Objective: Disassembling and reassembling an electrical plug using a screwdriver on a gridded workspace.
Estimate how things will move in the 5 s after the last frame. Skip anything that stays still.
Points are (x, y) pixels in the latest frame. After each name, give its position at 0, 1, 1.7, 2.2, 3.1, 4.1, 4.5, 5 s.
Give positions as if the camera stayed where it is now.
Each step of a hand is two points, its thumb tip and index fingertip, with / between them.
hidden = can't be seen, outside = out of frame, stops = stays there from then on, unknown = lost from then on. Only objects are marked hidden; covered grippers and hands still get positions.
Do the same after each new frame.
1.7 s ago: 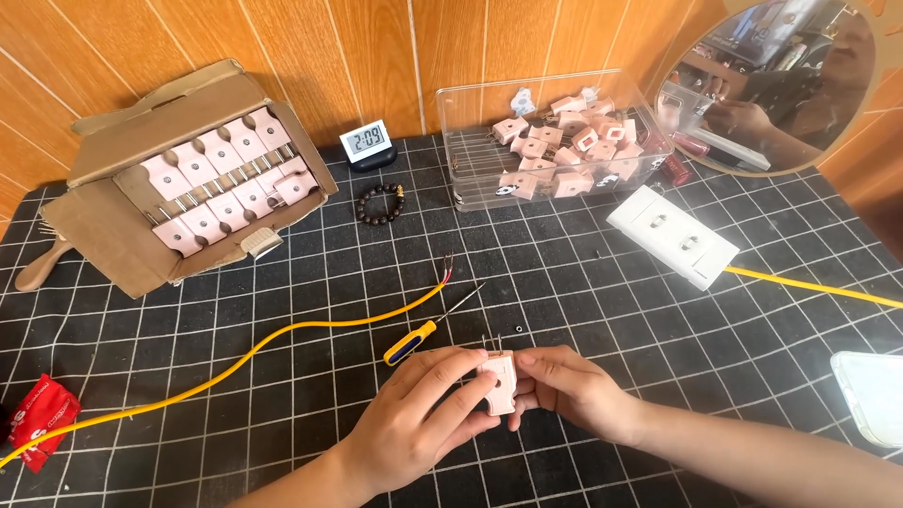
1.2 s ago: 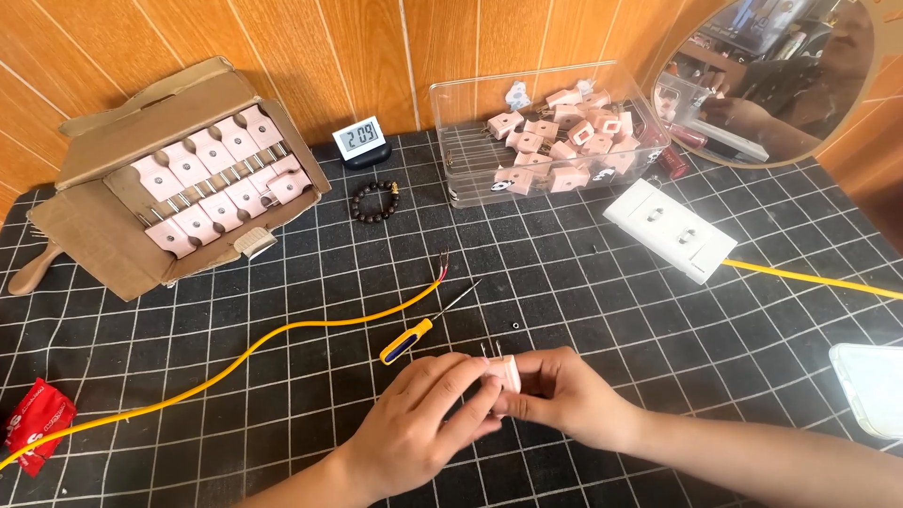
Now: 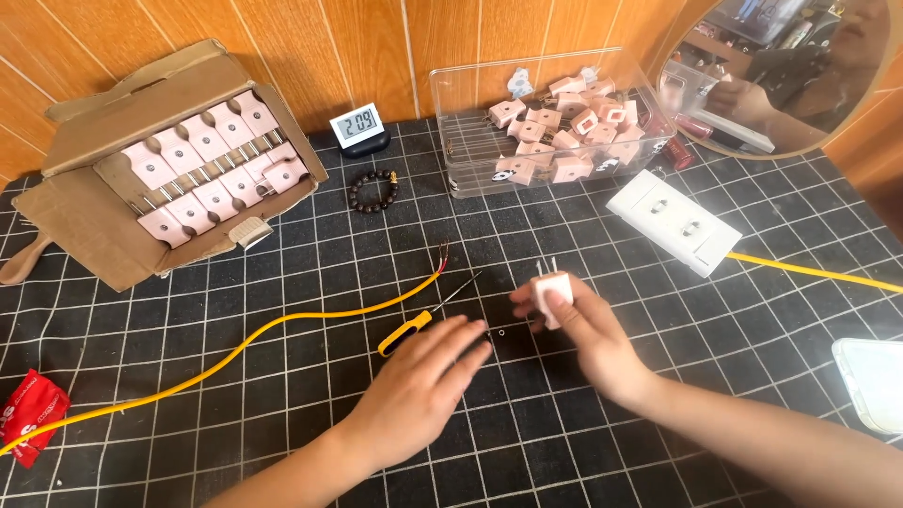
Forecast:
pink two-pin plug: (553, 296) (514, 327) (500, 342) (493, 385) (460, 351) (484, 377) (494, 391) (482, 374)
left hand: (457, 377)/(488, 347) (432, 376)/(445, 385) (458, 383)/(450, 386) (493, 395)/(491, 394) (457, 359)/(446, 314) (478, 390)/(473, 335) (489, 406)/(486, 345) (479, 389)/(471, 332)
right hand: (553, 295)/(523, 294) (510, 351)/(495, 339) (504, 367)/(489, 353) (493, 414)/(481, 404) (516, 343)/(511, 311) (503, 361)/(503, 371) (502, 377)/(495, 383) (498, 409)/(475, 369)

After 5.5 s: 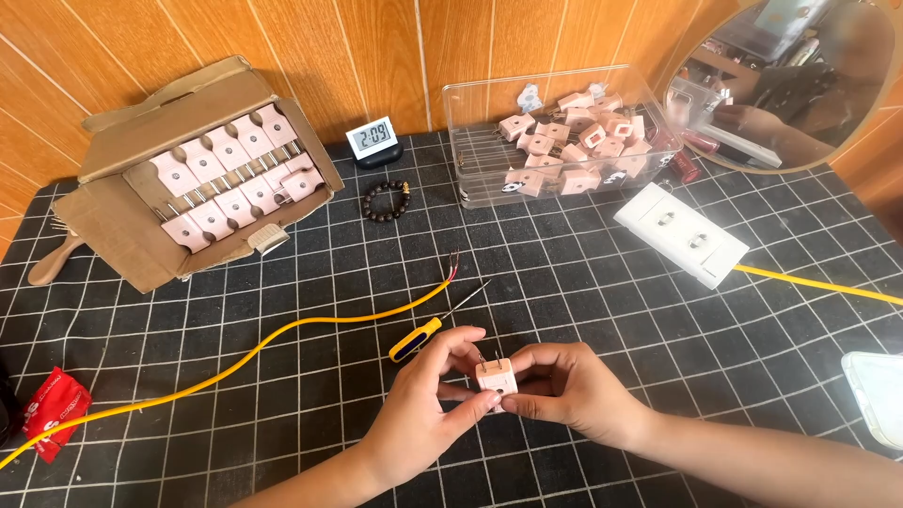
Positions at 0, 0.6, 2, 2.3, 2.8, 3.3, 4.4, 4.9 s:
pink two-pin plug: (495, 381) (533, 323) (531, 310) (530, 312) (529, 310) (530, 309) (526, 312) (522, 314)
yellow-handled screwdriver: (426, 330) (440, 327) (465, 354) (461, 350) (469, 354) (468, 351) (467, 359) (456, 364)
left hand: (493, 397)/(485, 341) (426, 346)/(439, 320) (474, 392)/(471, 365) (468, 381)/(465, 357) (484, 395)/(470, 339) (470, 379)/(468, 365) (467, 385)/(474, 372) (483, 396)/(484, 346)
right hand: (502, 408)/(491, 382) (534, 342)/(529, 322) (527, 335)/(536, 322) stops

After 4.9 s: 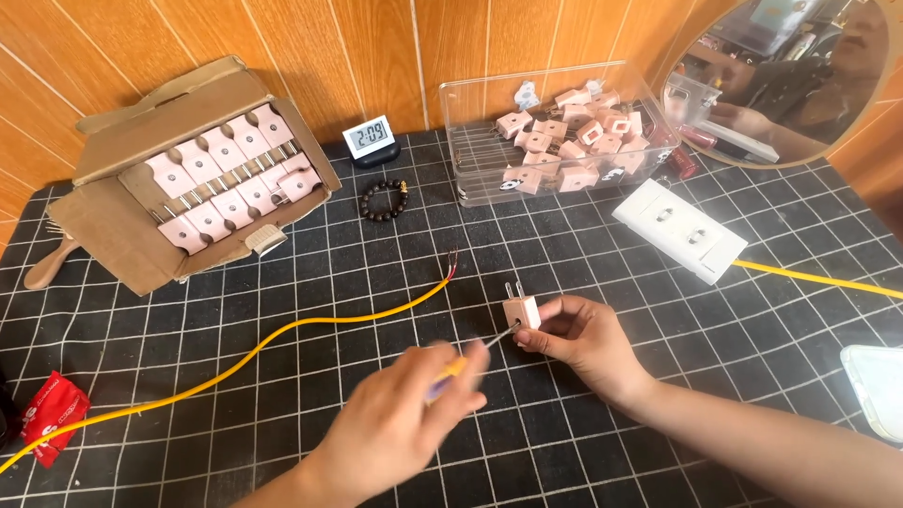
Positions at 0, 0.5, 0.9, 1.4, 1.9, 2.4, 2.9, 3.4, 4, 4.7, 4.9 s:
pink two-pin plug: (521, 315) (524, 308) (551, 287) (552, 296) (562, 306) (552, 307) (541, 326) (561, 348) (531, 330) (551, 299) (549, 298)
yellow-handled screwdriver: (453, 370) (454, 363) (451, 359) (459, 365) (463, 391) (461, 380) (453, 371) (457, 417) (464, 381) (455, 383) (450, 396)
left hand: (481, 399)/(482, 349) (469, 385)/(457, 361) (451, 377)/(458, 342) (452, 368)/(478, 367) (458, 370)/(481, 421) (467, 396)/(476, 364) (459, 383)/(457, 369) (476, 394)/(506, 430) (464, 397)/(457, 388) (462, 378)/(492, 403) (462, 377)/(483, 423)
right hand: (522, 338)/(529, 326) (525, 330)/(530, 320) (549, 316)/(542, 281) (548, 327)/(552, 304) (553, 332)/(569, 312) (547, 336)/(558, 319) (534, 356)/(547, 337) (559, 366)/(571, 341) (529, 360)/(532, 344) (567, 299)/(528, 273) (571, 294)/(528, 267)

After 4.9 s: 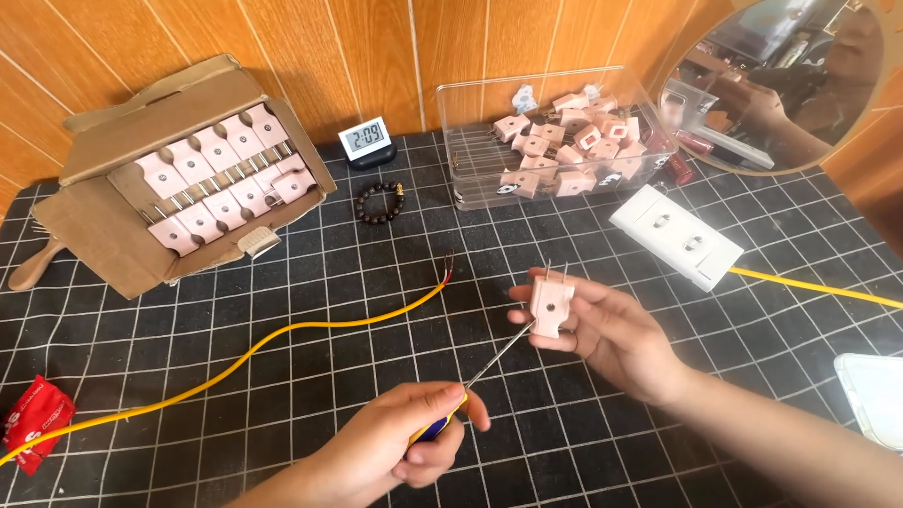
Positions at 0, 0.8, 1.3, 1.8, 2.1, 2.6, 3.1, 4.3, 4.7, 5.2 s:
pink two-pin plug: (550, 306) (552, 338) (537, 340) (527, 333) (496, 395) (154, 166) hidden (120, 192) (120, 192) (178, 233)
yellow-handled screwdriver: (450, 406) (455, 432) (446, 392) (456, 356) (446, 383) (446, 383) (449, 376) (536, 230) stops
cardboard plug box with blue lid: (198, 181) (198, 181) (198, 181) (198, 181) (198, 181) (198, 181) (198, 181) (198, 181) (181, 182) (270, 223)
left hand: (461, 387)/(482, 433) (466, 404)/(455, 461) (462, 399)/(426, 414) (462, 367)/(441, 349) (482, 394)/(488, 380) (138, 222)/(151, 190) (147, 208)/(148, 211) (58, 194)/(2, 193) (66, 206)/(81, 214) (65, 274)/(114, 288)
right hand: (572, 303)/(529, 275) (567, 363)/(556, 312) (540, 370)/(519, 324) (533, 362)/(541, 316) (504, 423)/(507, 379) (491, 424)/(474, 390) (490, 424)/(474, 388) (529, 303)/(537, 267) (529, 304)/(535, 269) (537, 310)/(539, 269)

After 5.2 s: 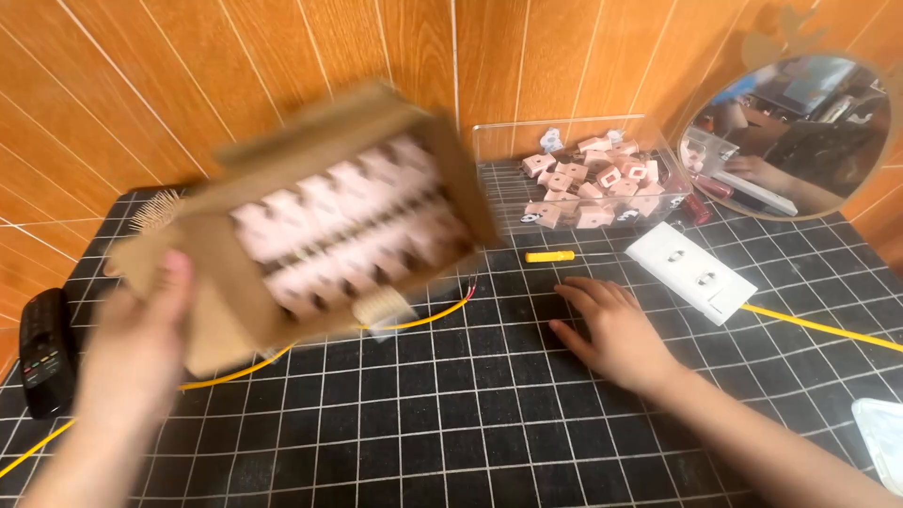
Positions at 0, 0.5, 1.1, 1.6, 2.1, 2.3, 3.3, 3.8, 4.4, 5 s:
pink two-pin plug: (258, 230) (439, 285) (441, 284) hidden hidden hidden hidden hidden hidden hidden
cardboard plug box with blue lid: (332, 226) (520, 308) (512, 306) (521, 310) (526, 323) (525, 309) (517, 302) stops
left hand: (178, 252)/(202, 271) (410, 290)/(426, 280) (406, 297)/(420, 288) (428, 314)/(423, 258) (421, 312)/(432, 278) (420, 306)/(435, 262) (438, 358)/(441, 340) (431, 350)/(432, 360) (516, 366)/(505, 374) (506, 352)/(512, 355)
right hand: (553, 327)/(557, 290) (589, 338)/(585, 284) (604, 344)/(599, 245) (594, 336)/(600, 244) (605, 317)/(606, 237) (616, 284)/(598, 228) (596, 344)/(595, 336) (557, 369)/(558, 356) (549, 373)/(550, 372) (547, 371)/(549, 359)

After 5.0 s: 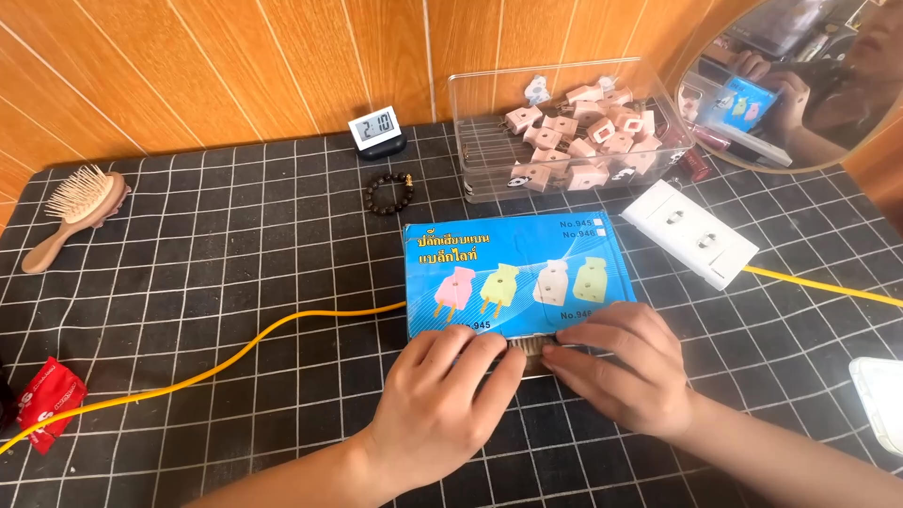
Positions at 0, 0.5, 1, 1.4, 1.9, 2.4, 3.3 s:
cardboard plug box with blue lid: (516, 284) (520, 286) (518, 286) (518, 285) (518, 284) (517, 282) (518, 302)
left hand: (504, 351)/(511, 354) (537, 378)/(535, 377) (515, 348)/(521, 357) (510, 350)/(520, 353) (514, 352)/(517, 363) (511, 347)/(517, 353) (480, 394)/(472, 300)
right hand: (548, 365)/(551, 351) (568, 358)/(565, 348) (550, 359)/(556, 338) (549, 356)/(553, 341) (550, 361)/(551, 349) (543, 345)/(557, 342) (569, 376)/(581, 272)

